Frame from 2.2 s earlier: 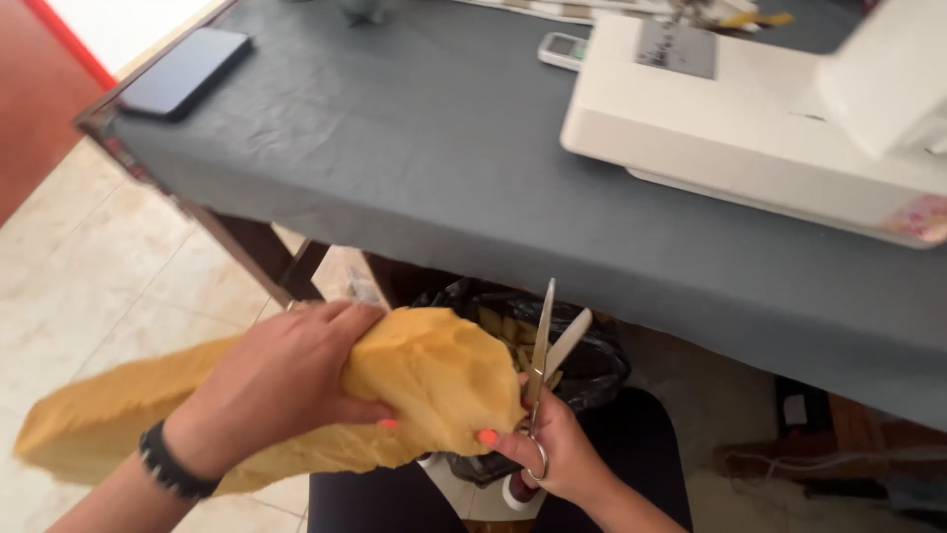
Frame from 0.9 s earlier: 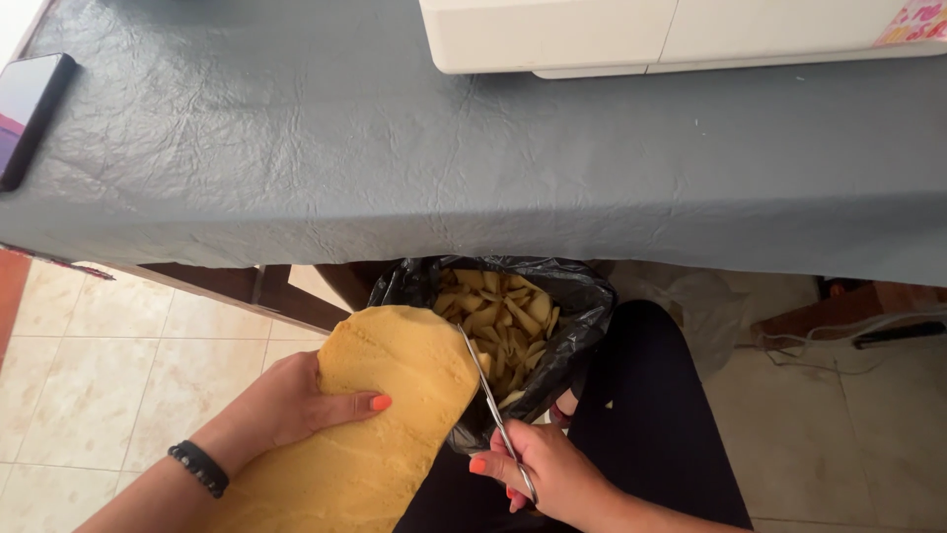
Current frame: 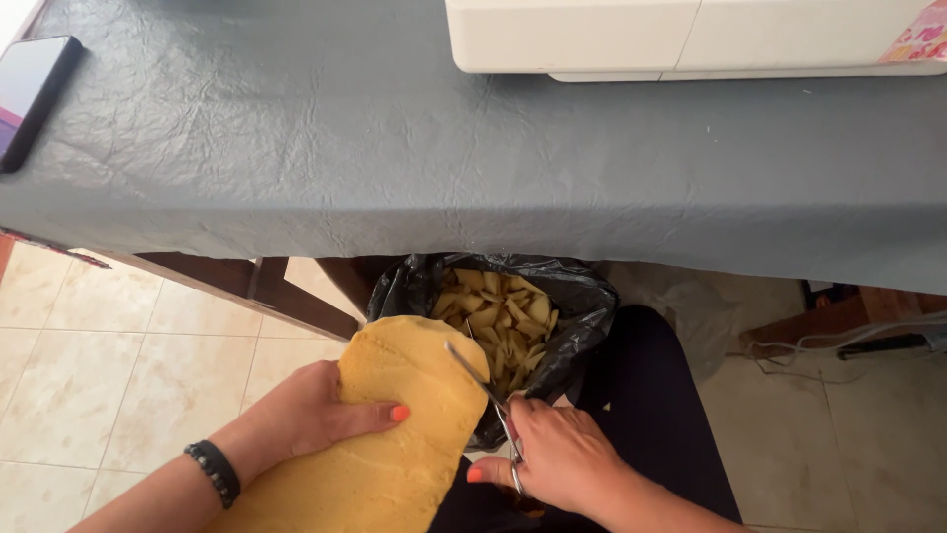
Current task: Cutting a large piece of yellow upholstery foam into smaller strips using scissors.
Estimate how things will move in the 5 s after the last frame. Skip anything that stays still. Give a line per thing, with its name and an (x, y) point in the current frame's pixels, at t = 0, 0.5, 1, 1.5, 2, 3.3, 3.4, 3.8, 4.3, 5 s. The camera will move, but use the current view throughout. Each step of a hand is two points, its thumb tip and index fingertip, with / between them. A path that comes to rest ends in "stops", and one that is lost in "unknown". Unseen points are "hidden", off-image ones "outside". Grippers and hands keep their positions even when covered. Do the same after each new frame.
large yellow foam piece: (370, 456) (368, 450) (370, 468) (356, 451) (362, 451) (375, 453) (373, 451) (351, 453) (331, 468) (319, 455)
metal scissors: (499, 409) (512, 406) (502, 410) (522, 413) (498, 421) (500, 430) (502, 430) (517, 421) (500, 426) (522, 419)
left hand: (407, 413)/(392, 416) (398, 408)/(376, 413) (407, 432)/(391, 426) (389, 418)/(370, 415) (393, 420)/(386, 420) (405, 426)/(391, 420) (406, 426)/(391, 422) (401, 431)/(388, 415) (405, 442)/(395, 415) (402, 439)/(403, 404)
right hand: (466, 474)/(524, 440) (490, 466)/(536, 450) (477, 482)/(531, 443) (508, 461)/(534, 459) (480, 474)/(514, 472) (481, 484)/(519, 478) (484, 485)/(521, 482) (507, 488)/(534, 466) (489, 490)/(523, 466) (518, 481)/(546, 463)

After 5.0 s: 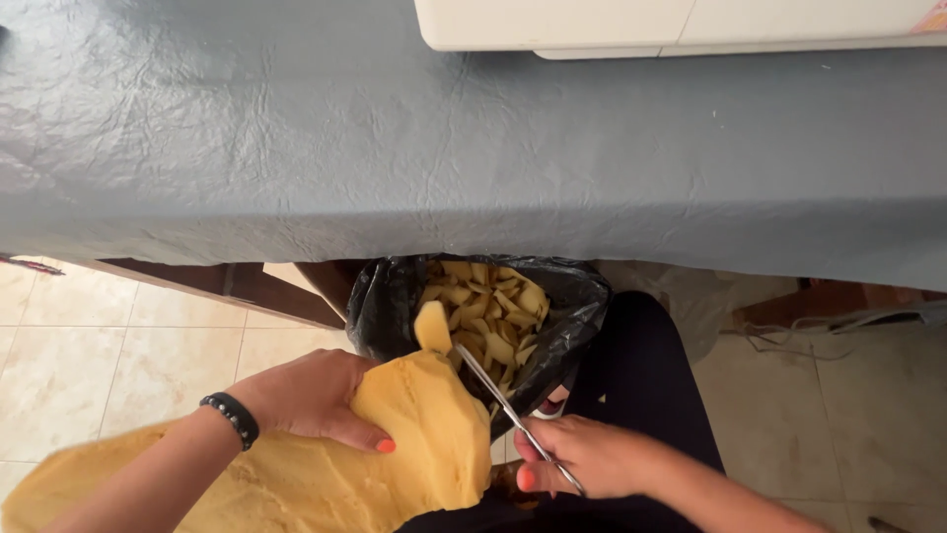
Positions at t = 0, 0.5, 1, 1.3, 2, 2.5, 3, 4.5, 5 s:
large yellow foam piece: (299, 471) (299, 457) (313, 455) (315, 456) (312, 445) (315, 460) (318, 463) (321, 477) (349, 482)
metal scissors: (515, 419) (504, 421) (510, 415) (503, 407) (521, 410) (503, 409) (528, 402) (526, 406) (503, 442)
left hand: (387, 450)/(388, 408) (404, 438)/(401, 400) (415, 441)/(439, 368) (418, 436)/(443, 377) (411, 428)/(433, 386) (419, 426)/(430, 391) (405, 420)/(414, 387) (385, 437)/(393, 400) (388, 450)/(397, 405)
right hand: (512, 486)/(541, 463) (499, 497)/(542, 450) (504, 493)/(542, 445) (498, 474)/(537, 440) (523, 481)/(554, 440) (495, 479)/(541, 431) (516, 474)/(554, 430) (518, 467)/(546, 443) outside/(531, 465)

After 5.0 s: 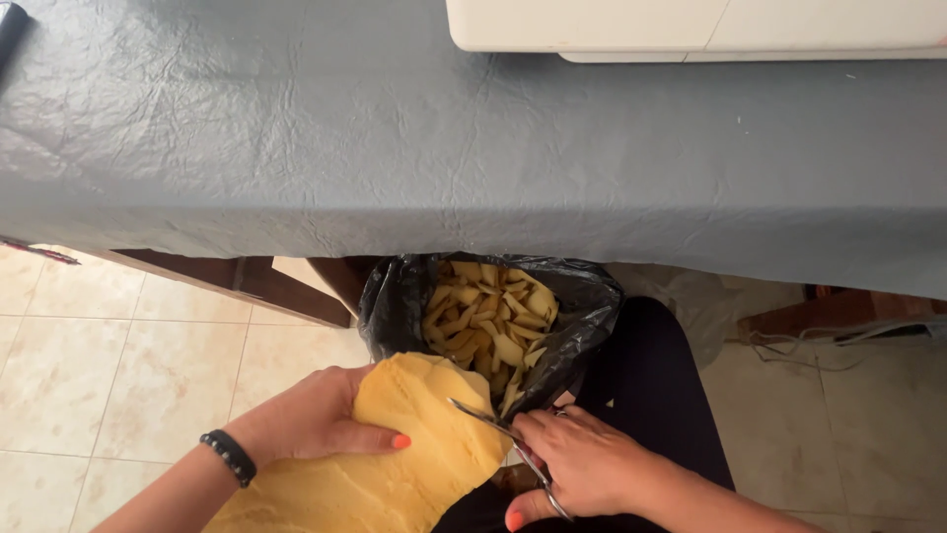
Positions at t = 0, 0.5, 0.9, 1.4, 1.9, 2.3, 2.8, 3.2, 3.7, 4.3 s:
large yellow foam piece: (363, 474) (360, 439) (342, 456) (356, 470) (369, 441) (369, 456) (332, 451) (315, 474) (314, 452) (118, 531)
metal scissors: (515, 440) (514, 413) (528, 416) (502, 429) (518, 429) (509, 426) (512, 424) (505, 433) (528, 389) (556, 406)
left hand: (403, 443)/(411, 399) (404, 406)/(408, 382) (395, 427)/(405, 389) (414, 442)/(424, 399) (423, 416)/(440, 387) (420, 434)/(437, 408) (403, 425)/(424, 396) (417, 457)/(438, 419) (398, 424)/(407, 378) (223, 503)/(336, 524)
right hand: (507, 532)/(542, 464) (503, 476)/(542, 465) (529, 499)/(552, 450) (493, 510)/(531, 462) (501, 486)/(545, 473) (517, 504)/(541, 473) (506, 484)/(546, 471) (511, 501)/(521, 465) (522, 449)/(549, 445) (540, 475)/(533, 448)

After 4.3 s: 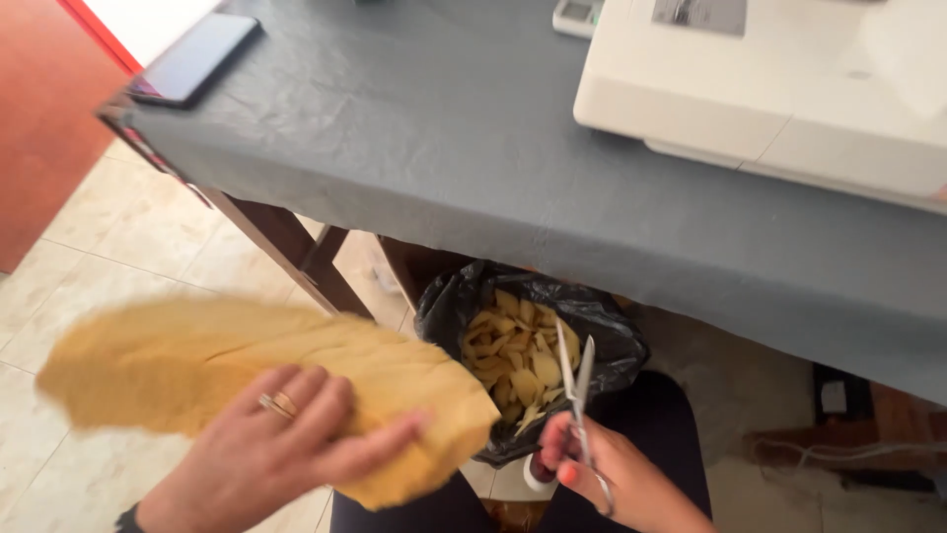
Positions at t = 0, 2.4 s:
metal scissors: (579, 412) (524, 428)
right hand: (558, 459)/(548, 450) (502, 477)/(533, 478)

